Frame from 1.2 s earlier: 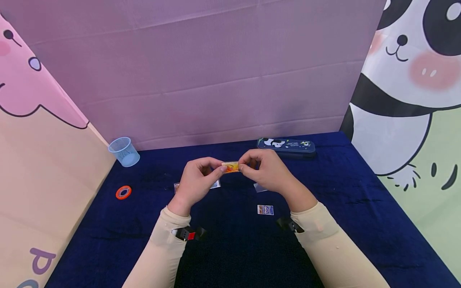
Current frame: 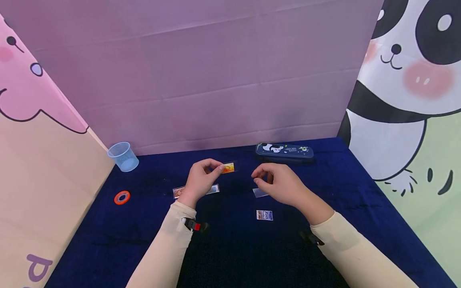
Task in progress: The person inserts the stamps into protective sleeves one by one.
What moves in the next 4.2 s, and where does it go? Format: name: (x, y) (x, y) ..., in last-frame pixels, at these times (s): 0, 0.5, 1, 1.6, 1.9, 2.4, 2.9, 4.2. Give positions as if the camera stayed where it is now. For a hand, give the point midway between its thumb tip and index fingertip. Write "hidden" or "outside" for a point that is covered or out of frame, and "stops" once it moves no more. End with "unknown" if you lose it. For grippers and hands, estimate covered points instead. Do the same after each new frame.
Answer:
orange stamp in clear sleeve: (228, 168) (234, 171) (237, 181) (236, 185) (236, 186) (235, 187) (237, 187) hidden
blue and brown stamp: (264, 215) (264, 215) (264, 215) (264, 215) (265, 215) (265, 214) (267, 214) (287, 176)
left hand: (233, 167) (238, 167) (241, 177) (240, 180) (239, 181) (239, 184) (239, 184) (260, 185)
right hand: (261, 179) (270, 197) (271, 204) (273, 206) (274, 210) (276, 214) (279, 210) (299, 176)

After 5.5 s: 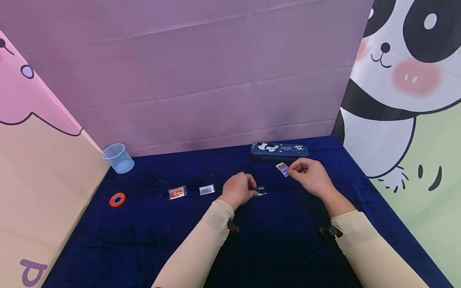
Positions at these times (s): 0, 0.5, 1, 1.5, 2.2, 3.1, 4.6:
blue and brown stamp: (284, 169) (284, 168) (279, 172) (262, 170) (250, 163) stops
clear plastic sleeve: (259, 191) (257, 184) (242, 174) (234, 171) (228, 163) (228, 164) (232, 167)
left hand: (264, 190) (263, 182) (248, 173) (239, 167) (231, 162) (231, 163) (233, 167)
right hand: (296, 170) (295, 169) (288, 169) (274, 165) (264, 159) stops

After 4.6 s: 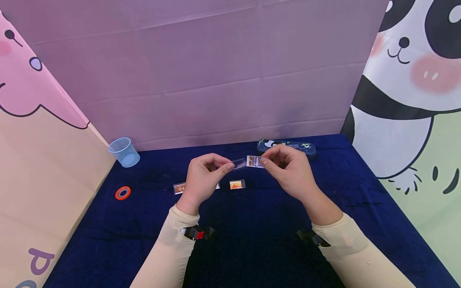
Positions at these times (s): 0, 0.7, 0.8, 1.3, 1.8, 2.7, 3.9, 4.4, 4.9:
blue and brown stamp: (255, 162) (254, 164) (255, 164) (254, 165) (253, 164) (253, 168) (248, 169) stops
clear plastic sleeve: (238, 164) (239, 165) (239, 165) (239, 165) (240, 165) (240, 167) (244, 169) stops
right hand: (270, 159) (269, 161) (269, 161) (268, 162) (268, 162) (266, 164) (264, 164) (265, 165) (263, 167)

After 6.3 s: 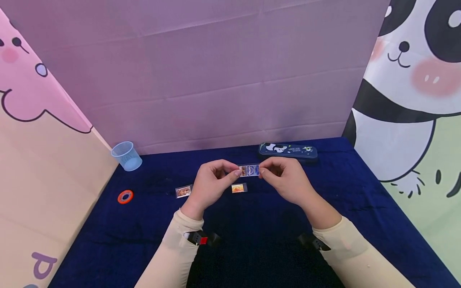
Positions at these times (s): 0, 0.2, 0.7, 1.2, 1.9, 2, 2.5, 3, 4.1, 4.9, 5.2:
blue and brown stamp: (249, 170) (249, 171) (247, 171) (248, 172) (249, 172) (249, 173) (249, 172) (249, 171) (258, 174) (266, 183) (269, 188)
clear plastic sleeve: (248, 170) (247, 171) (247, 171) (248, 172) (249, 172) (249, 173) (249, 172) (249, 171) (258, 174) (266, 183) (269, 188)
left hand: (248, 170) (247, 170) (247, 170) (247, 171) (249, 171) (249, 171) (249, 171) (249, 169) (259, 174) (268, 180) (271, 183)
right hand: (266, 170) (266, 170) (265, 171) (265, 171) (266, 172) (266, 172) (267, 172) (268, 169) (285, 158) (296, 157) (300, 158)

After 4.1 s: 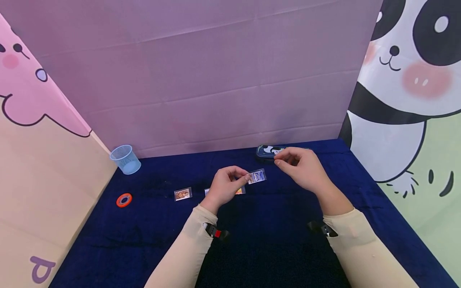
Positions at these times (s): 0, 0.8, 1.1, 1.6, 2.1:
blue and brown stamp: (256, 176) (264, 185) (267, 189) (269, 192) (271, 192)
clear plastic sleeve: (256, 176) (264, 185) (267, 189) (269, 192) (271, 192)
left hand: (257, 175) (266, 181) (269, 185) (270, 188) (272, 188)
right hand: (282, 160) (294, 158) (297, 160) (297, 167) (296, 168)

